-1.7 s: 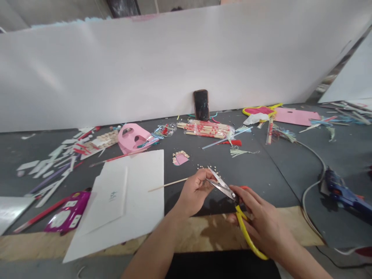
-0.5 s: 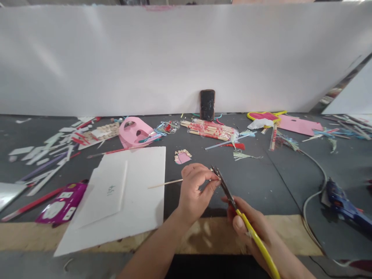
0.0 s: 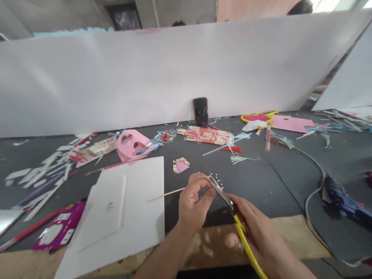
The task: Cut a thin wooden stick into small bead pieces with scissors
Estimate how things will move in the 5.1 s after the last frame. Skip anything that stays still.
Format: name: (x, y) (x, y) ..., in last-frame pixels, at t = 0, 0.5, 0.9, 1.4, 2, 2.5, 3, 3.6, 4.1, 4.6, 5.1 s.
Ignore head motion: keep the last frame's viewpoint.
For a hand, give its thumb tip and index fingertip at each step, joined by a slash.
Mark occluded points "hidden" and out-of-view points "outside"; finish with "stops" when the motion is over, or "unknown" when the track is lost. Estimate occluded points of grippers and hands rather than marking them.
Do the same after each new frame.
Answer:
right hand: (230, 226)/(225, 197) (236, 219)/(225, 195) (230, 213)/(223, 197) (240, 220)/(227, 192) (228, 214)/(227, 192) (231, 214)/(226, 194) (238, 215)/(227, 192) (228, 211)/(226, 199) (239, 217)/(227, 193) (228, 216)/(226, 192) (228, 211)/(224, 195)

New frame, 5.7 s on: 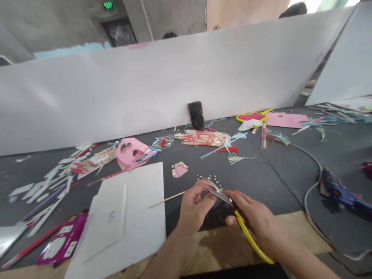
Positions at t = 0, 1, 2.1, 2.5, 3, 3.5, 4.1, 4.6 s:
scissors with yellow and red handles: (235, 209) hidden (280, 211) (279, 212) (279, 211) (279, 213) (276, 211) (246, 213)
thin wooden stick: (178, 195) (179, 195) (181, 195) (180, 194) (177, 192) (188, 195) (193, 189) (198, 207)
left hand: (217, 191)/(218, 195) (212, 190)/(213, 193) (214, 188)/(217, 191) (195, 184)/(200, 183) (186, 187)/(188, 190) (202, 190)/(205, 193) (213, 183)/(215, 182) (221, 195)/(226, 194)

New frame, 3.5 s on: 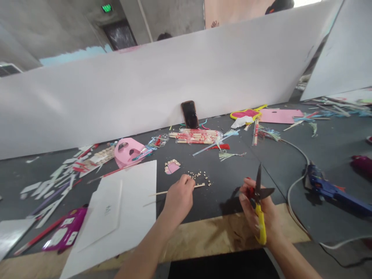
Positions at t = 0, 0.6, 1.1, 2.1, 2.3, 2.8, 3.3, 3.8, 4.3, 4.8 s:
scissors with yellow and red handles: (257, 204) (254, 203) (227, 205) (222, 221) stops
thin wooden stick: (177, 190) (179, 183) (179, 199) (178, 225) (178, 227) (175, 229) (176, 228) (175, 225) stops
left hand: (191, 185)/(195, 188) (198, 178)/(201, 177) (200, 187)/(207, 187) (201, 206)/(208, 214) (202, 207)/(208, 213) (200, 209)/(209, 212) (203, 208)/(210, 211) (201, 206)/(209, 210) (203, 210)/(211, 217) (200, 204)/(206, 205)
right hand: (241, 194)/(244, 181) (237, 196)/(240, 180) (217, 210)/(218, 186) (214, 223)/(210, 202) (215, 222)/(212, 205) (210, 240)/(209, 201) (214, 222)/(209, 203) (211, 232)/(210, 199) (213, 228)/(210, 201) (212, 223)/(209, 200)

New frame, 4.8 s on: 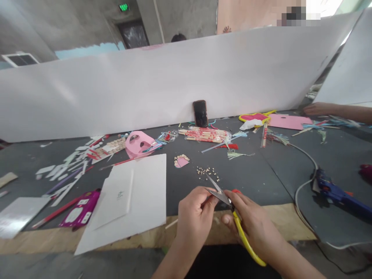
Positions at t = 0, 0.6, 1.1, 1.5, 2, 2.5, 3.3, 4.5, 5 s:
left hand: (214, 195)/(219, 196) (214, 199)/(221, 202) (214, 195)/(220, 197) (213, 195)/(222, 196) (215, 194)/(223, 201) (214, 193)/(222, 195) (217, 194)/(223, 197) (214, 192)/(222, 196) (220, 196)/(226, 201)
right hand: (224, 213)/(221, 193) (219, 224)/(220, 195) (223, 212)/(220, 194) (219, 226)/(220, 189) (222, 209)/(219, 195) (219, 224)/(220, 188) (225, 210)/(222, 195) (221, 217)/(221, 190) (220, 229)/(222, 192)

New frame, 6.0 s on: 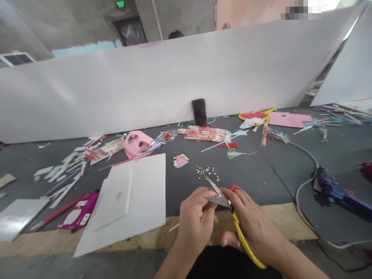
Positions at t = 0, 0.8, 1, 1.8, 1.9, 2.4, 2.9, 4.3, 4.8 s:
scissors with yellow and red handles: (234, 211) (231, 212) (231, 212) (232, 209) (232, 211) (230, 210) (232, 208) (249, 176) (247, 174)
thin wooden stick: (191, 214) (189, 213) (189, 212) (191, 214) (191, 214) (190, 215) (189, 209) (177, 186) (176, 182)
left hand: (214, 197)/(223, 200) (212, 193)/(219, 201) (211, 193)/(218, 202) (214, 194)/(219, 208) (215, 193)/(221, 208) (211, 194)/(218, 201) (209, 189)/(216, 197) (198, 176)/(200, 178) (193, 173)/(195, 175)
right hand: (219, 227)/(220, 192) (220, 211)/(221, 212) (220, 211)/(222, 215) (220, 219)/(218, 191) (221, 215)/(218, 195) (220, 210)/(225, 212) (219, 205)/(221, 211) (245, 161)/(238, 159) (241, 160)/(238, 164)

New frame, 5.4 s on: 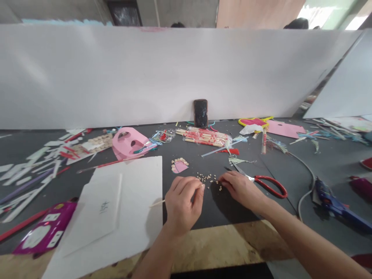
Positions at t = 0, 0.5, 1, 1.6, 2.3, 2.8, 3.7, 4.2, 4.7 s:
thin wooden stick: (177, 196) (178, 195) (179, 196) (177, 195) (181, 204) (180, 211) (182, 211) (184, 211) (184, 209)
left hand: (200, 185)/(203, 187) (201, 186)/(204, 188) (202, 187)/(205, 187) (197, 185)/(203, 182) (200, 190)/(205, 190) (208, 199)/(211, 200) (208, 206)/(212, 204) (209, 208)/(214, 207) (211, 206)/(215, 206)
right hand: (225, 182)/(220, 183) (222, 179)/(219, 181) (225, 179)/(214, 176) (221, 193)/(209, 188) (264, 193)/(258, 186) (270, 192)/(265, 181) (267, 184)/(259, 179) (296, 150)/(290, 150) unknown

